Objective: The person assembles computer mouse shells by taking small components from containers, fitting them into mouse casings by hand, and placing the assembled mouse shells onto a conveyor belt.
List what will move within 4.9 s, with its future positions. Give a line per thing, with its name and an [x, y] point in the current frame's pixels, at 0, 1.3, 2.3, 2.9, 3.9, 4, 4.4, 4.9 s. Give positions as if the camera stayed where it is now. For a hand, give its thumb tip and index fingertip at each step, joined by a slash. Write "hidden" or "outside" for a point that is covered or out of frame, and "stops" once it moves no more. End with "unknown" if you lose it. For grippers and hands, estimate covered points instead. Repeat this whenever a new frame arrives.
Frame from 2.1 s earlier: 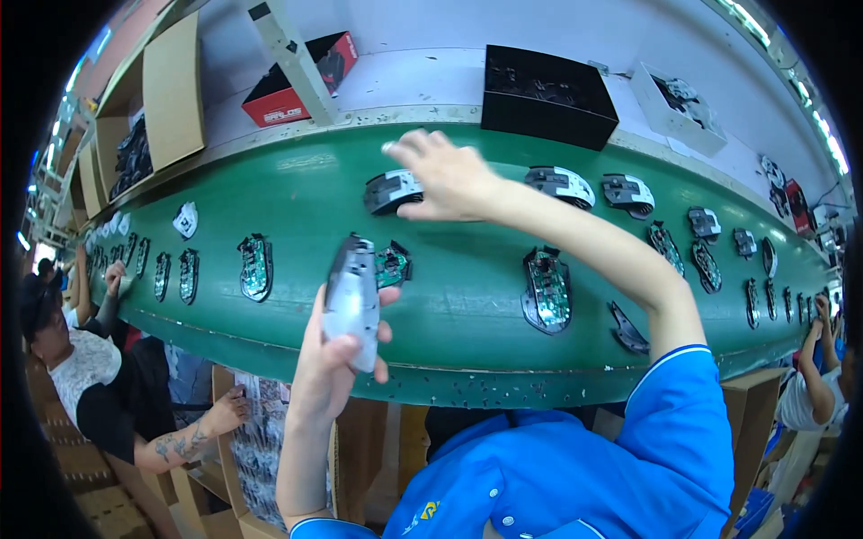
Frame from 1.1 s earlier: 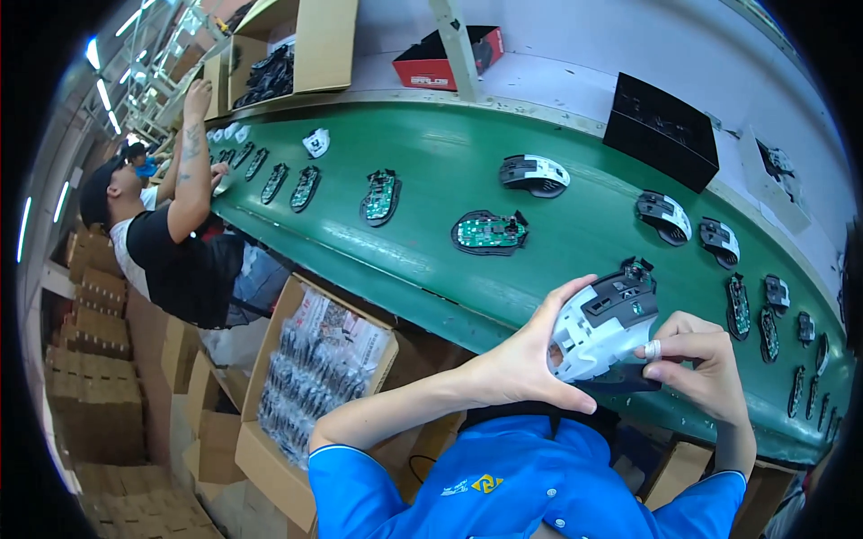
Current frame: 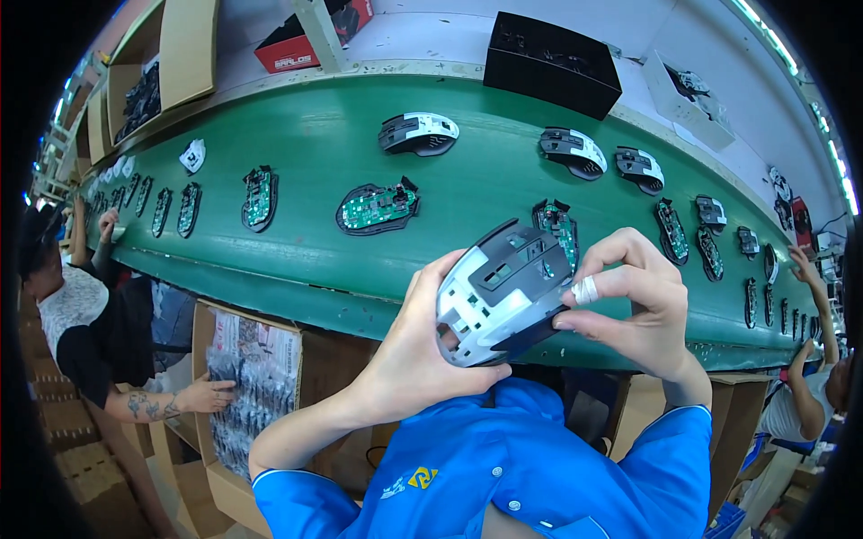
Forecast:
white and black mouse shell: [502, 294] [510, 299] [481, 291] [374, 235] [351, 212] [347, 211] [346, 203] [400, 226]
curved black side panel: [531, 336] [505, 334] hidden hidden hidden hidden hidden hidden
small black button piece: hidden hidden hidden hidden hidden hidden [546, 39] [394, 210]
left hand: [504, 374]/[471, 252] [498, 381]/[473, 254] [485, 349]/[470, 247] [325, 243]/[386, 233] [311, 211]/[363, 208] [307, 209]/[358, 207] [303, 188]/[363, 197] [366, 196]/[447, 224]
right hand: [560, 326]/[566, 294] [549, 352]/[499, 199] [515, 362]/[487, 200] [554, 56]/[550, 49] [531, 76]/[540, 63] [532, 79]/[543, 70] [542, 41]/[544, 37] [448, 214]/[429, 195]

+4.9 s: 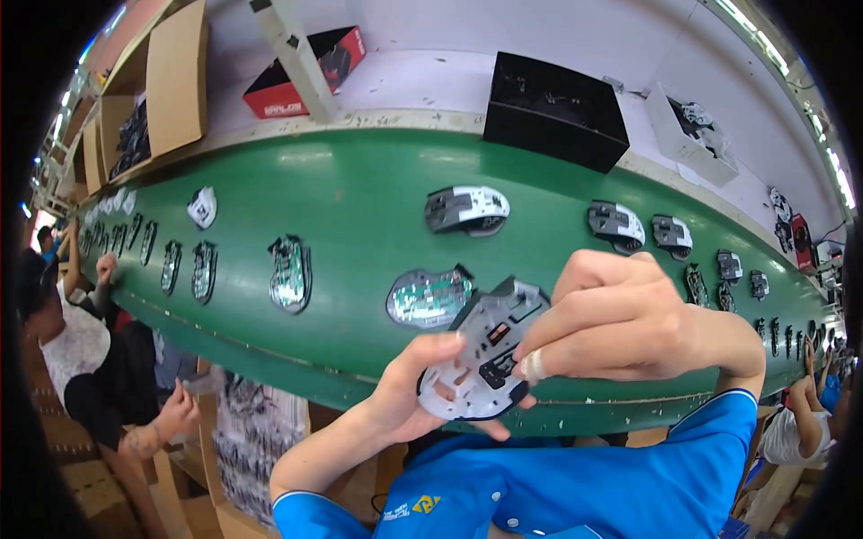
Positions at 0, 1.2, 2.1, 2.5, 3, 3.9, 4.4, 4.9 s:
white and black mouse shell: [481, 353] [486, 409] [484, 390] [480, 387] [484, 388] [482, 381] [381, 154] [375, 204]
small black button piece: [500, 367] [485, 413] [484, 379] [479, 375] [480, 379] [476, 374] hidden hidden
left hand: [452, 331]/[519, 340] [488, 400]/[495, 368] [466, 383]/[457, 363] [461, 383]/[447, 359] [461, 413]/[450, 354] [452, 403]/[439, 349] [235, 280]/[215, 248] [221, 203]/[194, 221]
right hand: [553, 371]/[539, 356] [534, 437]/[516, 415] [491, 396]/[528, 333] [487, 397]/[515, 318] [480, 403]/[522, 322] [473, 396]/[503, 329] [401, 158]/[385, 135] [618, 212]/[638, 161]

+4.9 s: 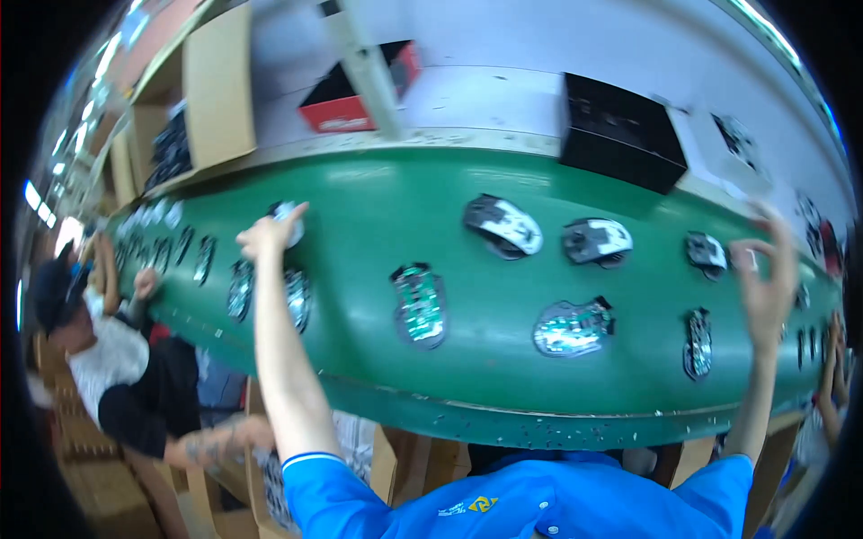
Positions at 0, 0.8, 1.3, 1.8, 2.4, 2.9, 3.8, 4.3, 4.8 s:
white and black mouse shell: [286, 222] [529, 224] [668, 384] [644, 384] [650, 439] [634, 443] [616, 436] [615, 450] [616, 447]
curved black side panel: hidden hidden hidden hidden [649, 495] [635, 482] [623, 471] [634, 478] [632, 478]
left hand: [304, 208]/[266, 227] [534, 225]/[576, 198] [662, 435]/[663, 342] [620, 418]/[662, 355] [626, 509]/[640, 393] [609, 505]/[627, 385] [599, 493]/[603, 390] [584, 495]/[609, 407] [589, 501]/[609, 401]
right hand: [741, 247]/[758, 207] [696, 455]/[699, 460] [699, 437]/[697, 446] [755, 483]/[752, 485] [685, 471]/[686, 466] [672, 474]/[663, 463] [659, 465]/[649, 456] [663, 461]/[674, 450] [663, 463]/[674, 450]

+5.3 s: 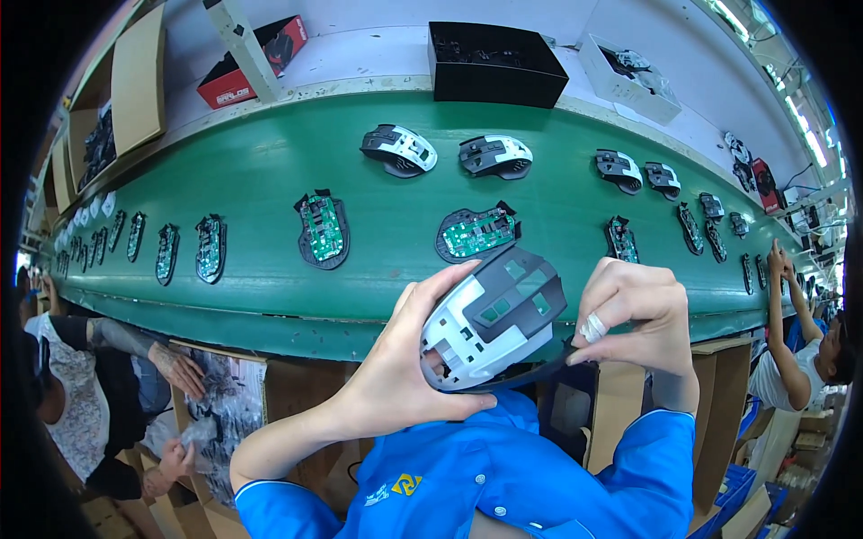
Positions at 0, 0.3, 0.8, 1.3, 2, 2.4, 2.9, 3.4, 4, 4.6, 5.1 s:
white and black mouse shell: [491, 319] [489, 330] [498, 338] [465, 313] [416, 288] [308, 268] [294, 245] [279, 245] [323, 266] [315, 301] [360, 349]
curved black side panel: [531, 373] [528, 369] [527, 381] [497, 348] [442, 319] hidden hidden hidden hidden hidden hidden
small black button piece: hidden hidden hidden hidden hidden hidden [438, 66] [476, 33] [403, 204] [390, 204] [355, 347]
left hand: [488, 402]/[473, 266] [478, 407]/[470, 277] [478, 406]/[469, 287] [457, 381]/[437, 275] [415, 328]/[411, 268] [250, 268]/[332, 256] [248, 241]/[306, 234] [232, 245]/[290, 236] [281, 250]/[346, 247] [280, 283]/[339, 283] [331, 317]/[379, 308]
right hand: [571, 358]/[583, 338] [559, 348]/[570, 331] [553, 399]/[495, 254] [524, 337]/[483, 243] [489, 325]/[457, 231] [527, 48]/[523, 43] [438, 72]/[439, 68] [481, 19]/[476, 28] [409, 221]/[399, 200] [409, 202]/[407, 194] [405, 343]/[380, 333]

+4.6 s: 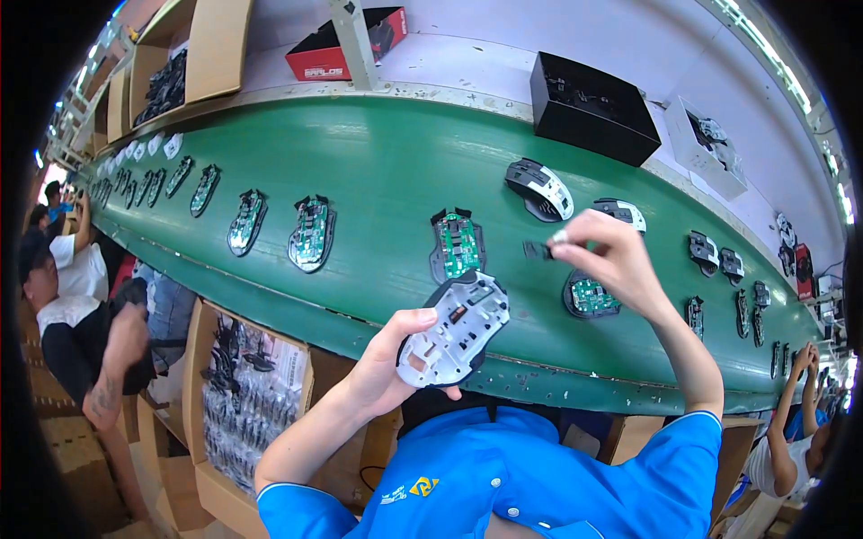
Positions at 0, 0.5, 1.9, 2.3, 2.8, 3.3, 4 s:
white and black mouse shell: [453, 330] [493, 386] [491, 335] [502, 336] [505, 340] [506, 342] [403, 150]
small black button piece: [538, 249] [498, 387] [488, 324] [501, 324] [502, 332] [508, 341] hidden
left hand: [425, 306]/[473, 314] [486, 356]/[509, 347] [480, 325]/[477, 308] [484, 361]/[476, 303] [475, 356]/[472, 312] [472, 358]/[470, 321] [263, 443]/[243, 409]
right hand: [559, 254]/[555, 245] [547, 390]/[531, 380] [490, 354]/[541, 268] [500, 345]/[548, 267] [493, 349]/[543, 283] [490, 354]/[535, 299] [403, 143]/[388, 130]

